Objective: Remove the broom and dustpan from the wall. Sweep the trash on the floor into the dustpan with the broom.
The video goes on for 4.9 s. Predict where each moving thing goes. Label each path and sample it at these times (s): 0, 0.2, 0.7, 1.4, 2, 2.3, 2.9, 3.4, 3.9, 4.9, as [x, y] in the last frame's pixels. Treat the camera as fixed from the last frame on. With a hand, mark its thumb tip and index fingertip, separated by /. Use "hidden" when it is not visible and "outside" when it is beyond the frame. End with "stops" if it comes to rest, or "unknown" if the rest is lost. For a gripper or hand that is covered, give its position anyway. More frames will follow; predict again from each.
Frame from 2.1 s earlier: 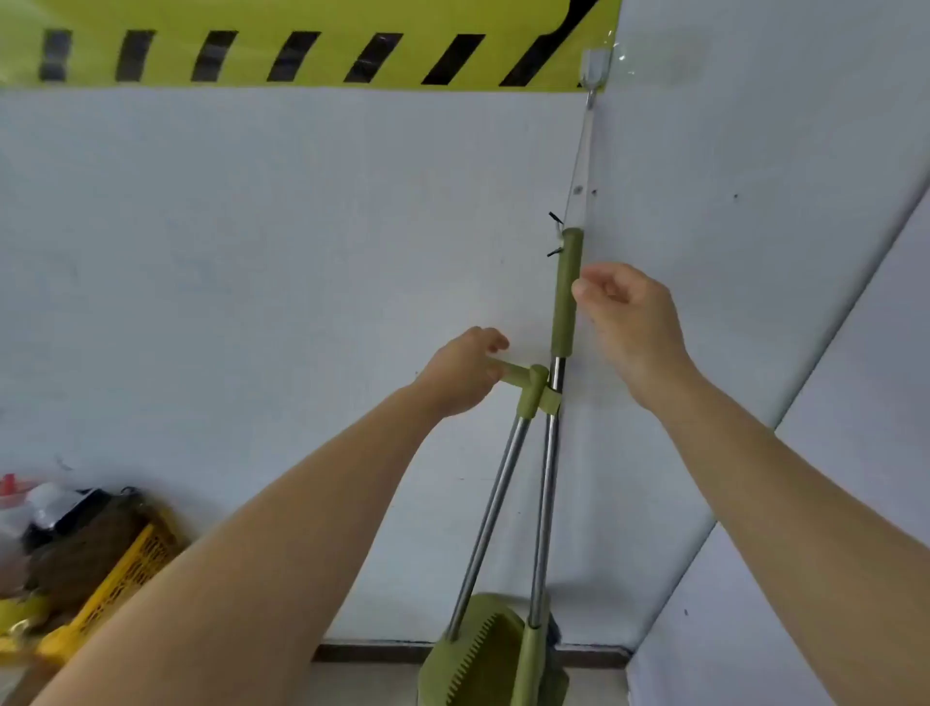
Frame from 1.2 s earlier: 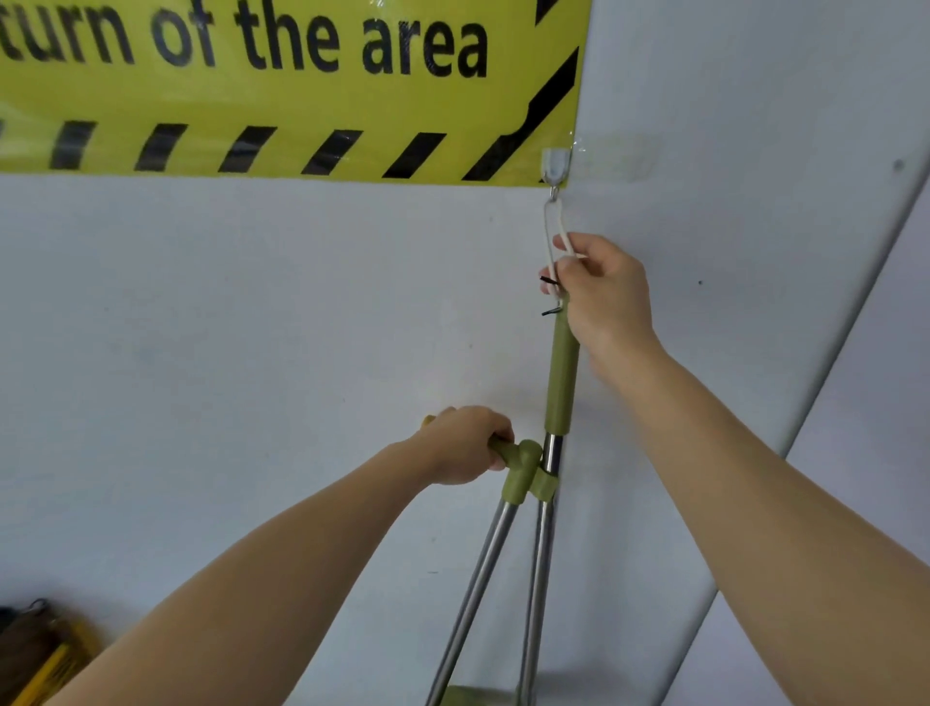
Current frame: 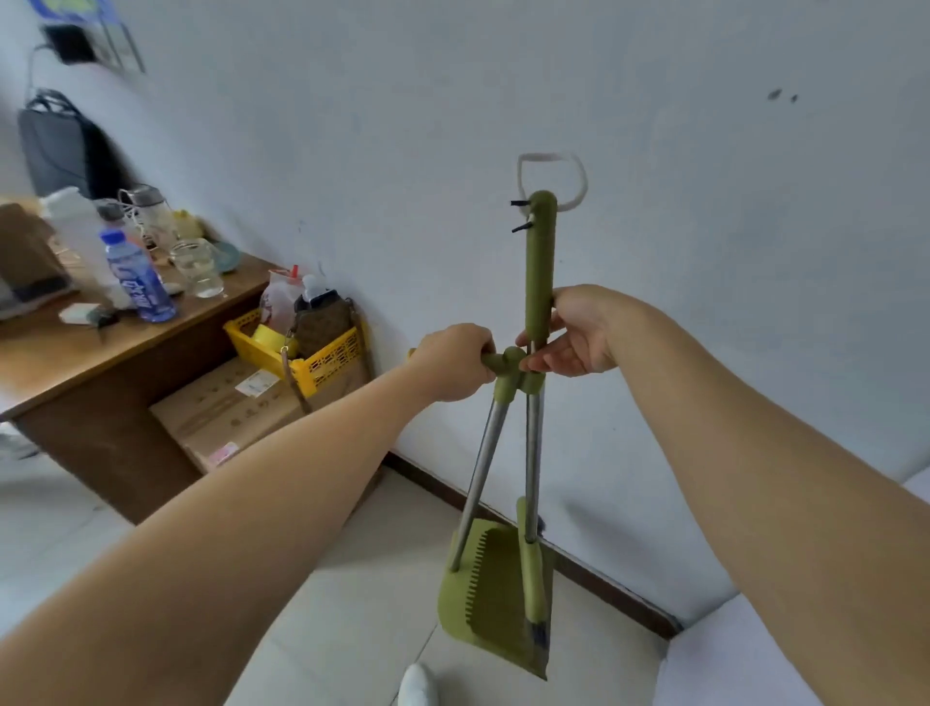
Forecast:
green broom: [533, 429] [462, 470] [227, 611] outside outside outside outside outside outside outside
green long-handled dustpan: [477, 560] [422, 610] outside outside outside outside outside outside outside outside
left hand: [488, 366]/[490, 363] [409, 419]/[407, 411] [105, 613]/[104, 593] outside outside outside outside outside outside outside
right hand: [536, 315]/[521, 348] [449, 365]/[435, 393] [120, 514]/[114, 561] outside outside outside outside outside outside outside

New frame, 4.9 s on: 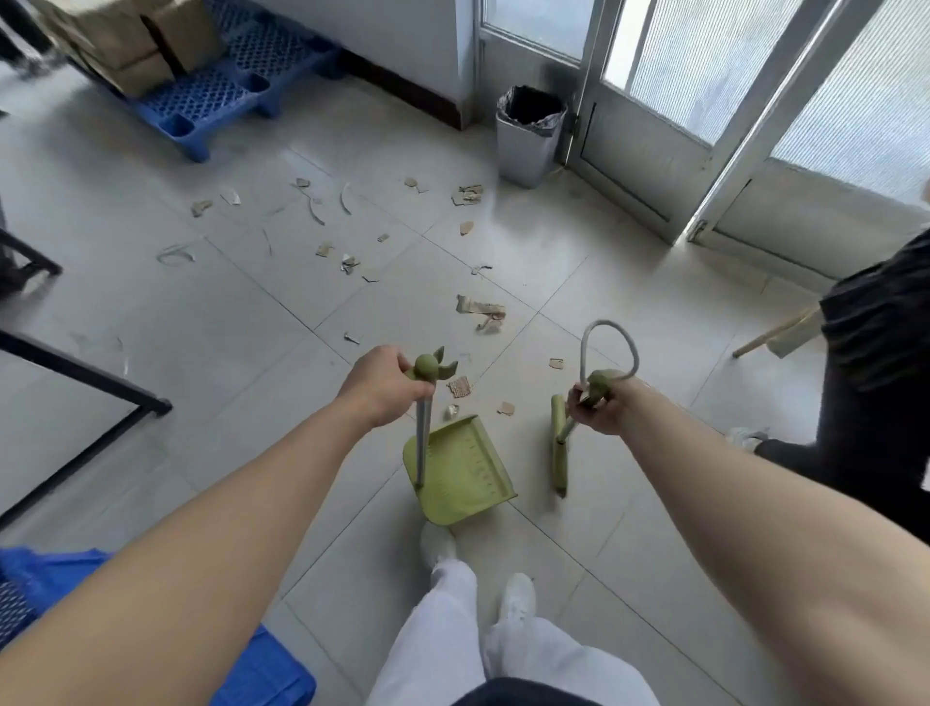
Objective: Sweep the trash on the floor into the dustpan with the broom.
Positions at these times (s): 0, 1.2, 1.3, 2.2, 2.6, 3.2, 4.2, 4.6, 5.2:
green broom: [562, 434] [546, 311] [545, 303] [557, 209] [517, 215] [506, 148] [552, 80] [540, 95] [545, 51]
green long-handled dustpan: [452, 467] [407, 294] [413, 295] [481, 219] [452, 197] [438, 143] [496, 85] [494, 68] [495, 40]
left hand: [433, 387]/[410, 380] [409, 231]/[392, 225] [410, 234]/[390, 224] [471, 167]/[458, 155] [438, 156]/[423, 142] [430, 103]/[415, 93] [476, 47]/[465, 44] [477, 36]/[467, 29] [485, 10]/[475, 3]

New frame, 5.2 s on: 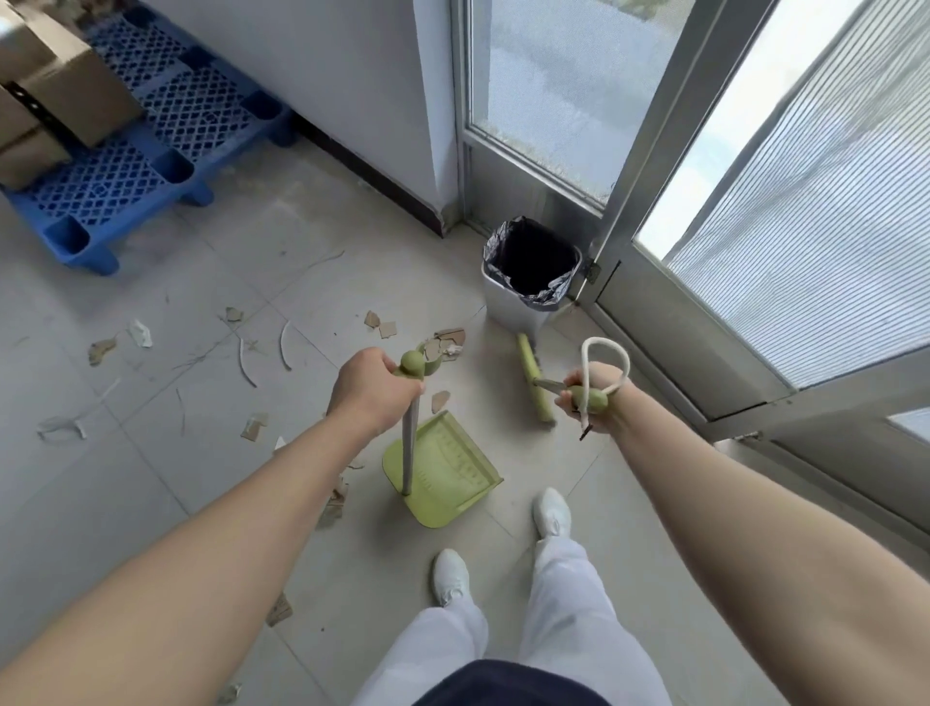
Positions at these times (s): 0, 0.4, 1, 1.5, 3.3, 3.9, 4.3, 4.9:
green broom: [542, 383] [636, 340] [499, 325] [422, 366] [341, 216] [339, 167] [238, 203] [220, 194]
green long-handled dustpan: [437, 467] [522, 392] [477, 401] [383, 428] [313, 236] [267, 221] [223, 218] [194, 202]
left hand: [422, 380]/[400, 377] [481, 324]/[464, 319] [423, 333]/[401, 336] [316, 376]/[290, 381] [266, 212]/[248, 208] [213, 191]/[195, 197] [172, 197]/[152, 201] [149, 188]/[132, 197]
right hand: [568, 382]/[567, 382] [665, 321]/[653, 316] [550, 297]/[546, 300] [424, 328]/[417, 330] [357, 192]/[352, 191] [339, 162]/[330, 152] [259, 179]/[251, 181] [229, 186]/[217, 180]

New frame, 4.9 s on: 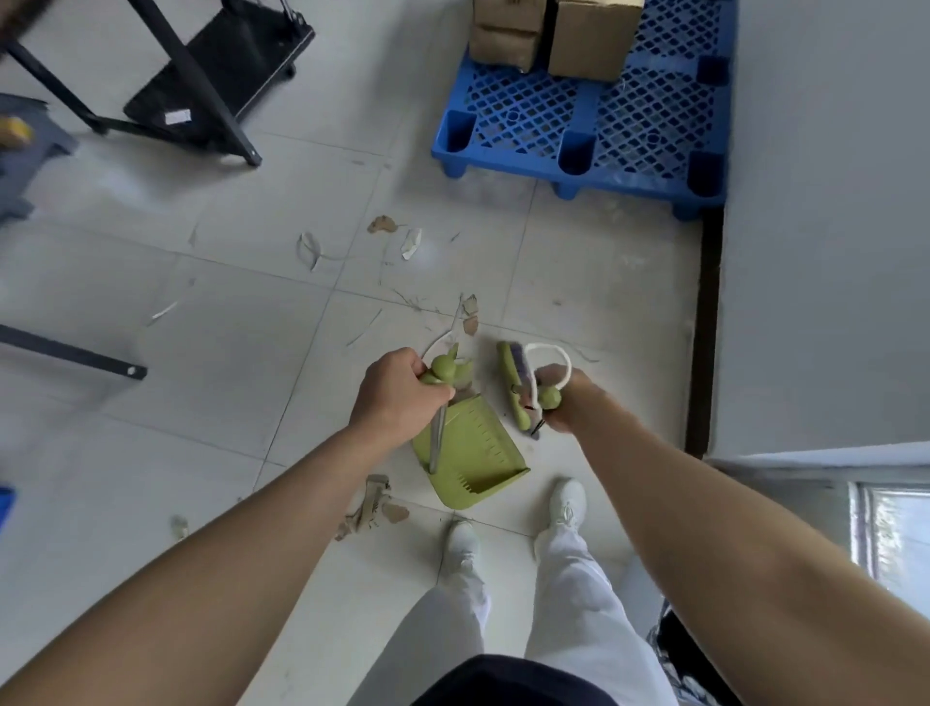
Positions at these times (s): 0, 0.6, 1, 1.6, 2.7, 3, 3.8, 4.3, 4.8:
green broom: [519, 390] [667, 305] [647, 290] [724, 244] [667, 121] [589, 122] [529, 157] [474, 161] [431, 200]
green long-handled dustpan: [465, 450] [555, 358] [607, 333] [645, 252] [604, 129] [593, 137] [544, 184] [497, 208] [471, 211]
left hand: [453, 387]/[429, 382] [535, 300]/[518, 298] [582, 281]/[568, 279] [622, 201]/[603, 196] [570, 98]/[559, 93] [554, 115]/[542, 115] [484, 165]/[472, 175] [432, 191]/[422, 198] [406, 195]/[393, 202]
right hand: [537, 387]/[532, 381] [678, 298]/[670, 285] [658, 290]/[651, 281] [741, 238]/[741, 227] [667, 118]/[664, 112] [602, 134]/[590, 128] [531, 173]/[526, 160] [491, 153]/[486, 142] [456, 183]/[456, 174]

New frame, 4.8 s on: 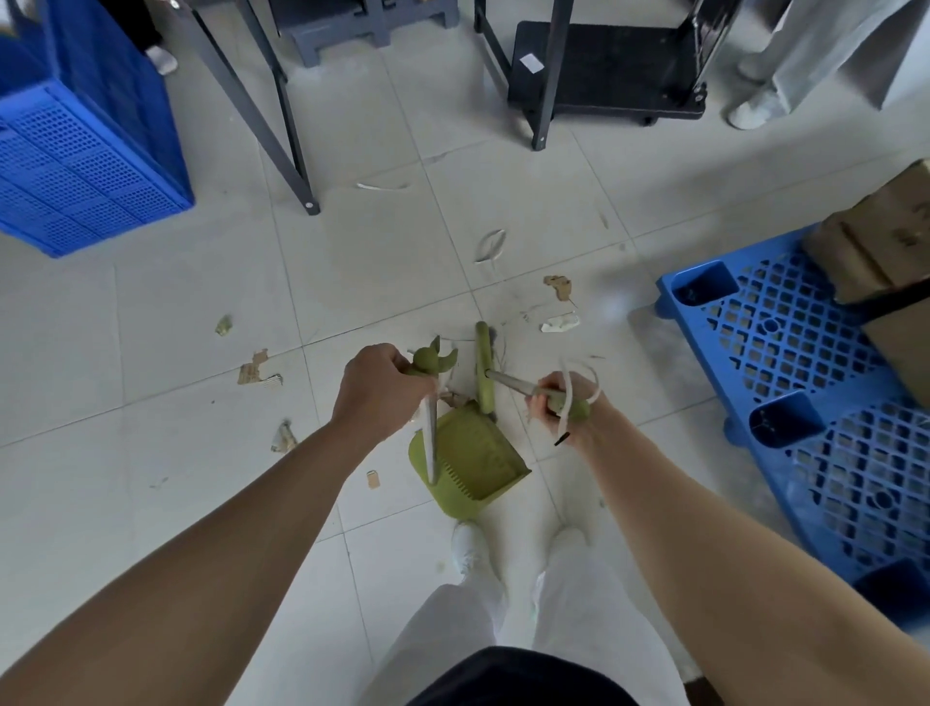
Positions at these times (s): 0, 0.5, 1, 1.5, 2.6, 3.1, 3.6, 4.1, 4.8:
green broom: [501, 378] [690, 302] [619, 242] [673, 205] [535, 125] [528, 157] [584, 199] [585, 269] [542, 278]
green long-handled dustpan: [464, 460] [576, 341] [624, 283] [598, 222] [518, 159] [566, 181] [619, 251] [644, 353] [606, 349]
left hand: [435, 382]/[411, 380] [545, 279]/[527, 280] [579, 232]/[566, 232] [561, 176]/[545, 176] [473, 137]/[464, 142] [502, 151]/[500, 165] [535, 239]/[543, 252] [559, 336]/[568, 354] [532, 336]/[535, 351]
right hand: [543, 387]/[543, 387] [693, 290]/[688, 276] [659, 234]/[669, 224] [681, 202]/[672, 192] [543, 151]/[539, 149] [567, 157]/[565, 162] [588, 224]/[589, 214] [590, 262]/[580, 263] [562, 269]/[571, 260]

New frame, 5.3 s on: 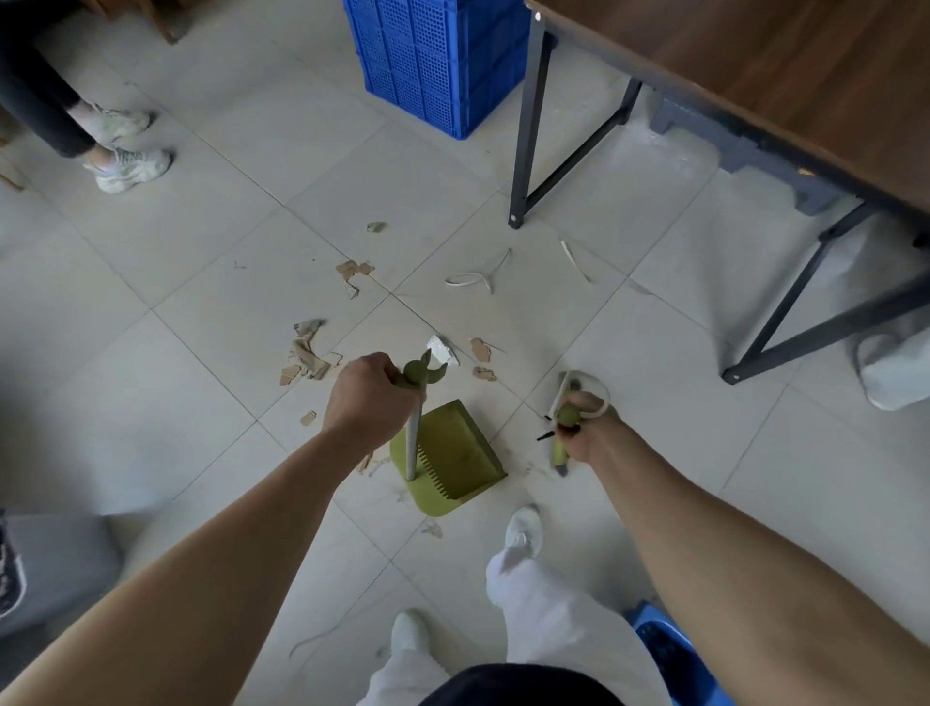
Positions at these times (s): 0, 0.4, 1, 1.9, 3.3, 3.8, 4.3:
green broom: [562, 425] [526, 318] [603, 268] [606, 167] [460, 287] [441, 360] [459, 354]
green long-handled dustpan: [443, 456] [493, 379] [537, 260] [551, 168] [472, 380] [424, 457] [420, 459]
left hand: [418, 380]/[401, 389] [465, 316]/[446, 323] [521, 213]/[504, 210] [525, 142]/[518, 144] [406, 354]/[398, 367] [360, 442]/[351, 456] [349, 444]/[338, 459]
right hand: [571, 396]/[560, 386] [573, 327]/[574, 327] [608, 278]/[605, 264] [608, 175]/[596, 164] [481, 279]/[474, 272] [449, 340]/[439, 330] [445, 330]/[437, 320]

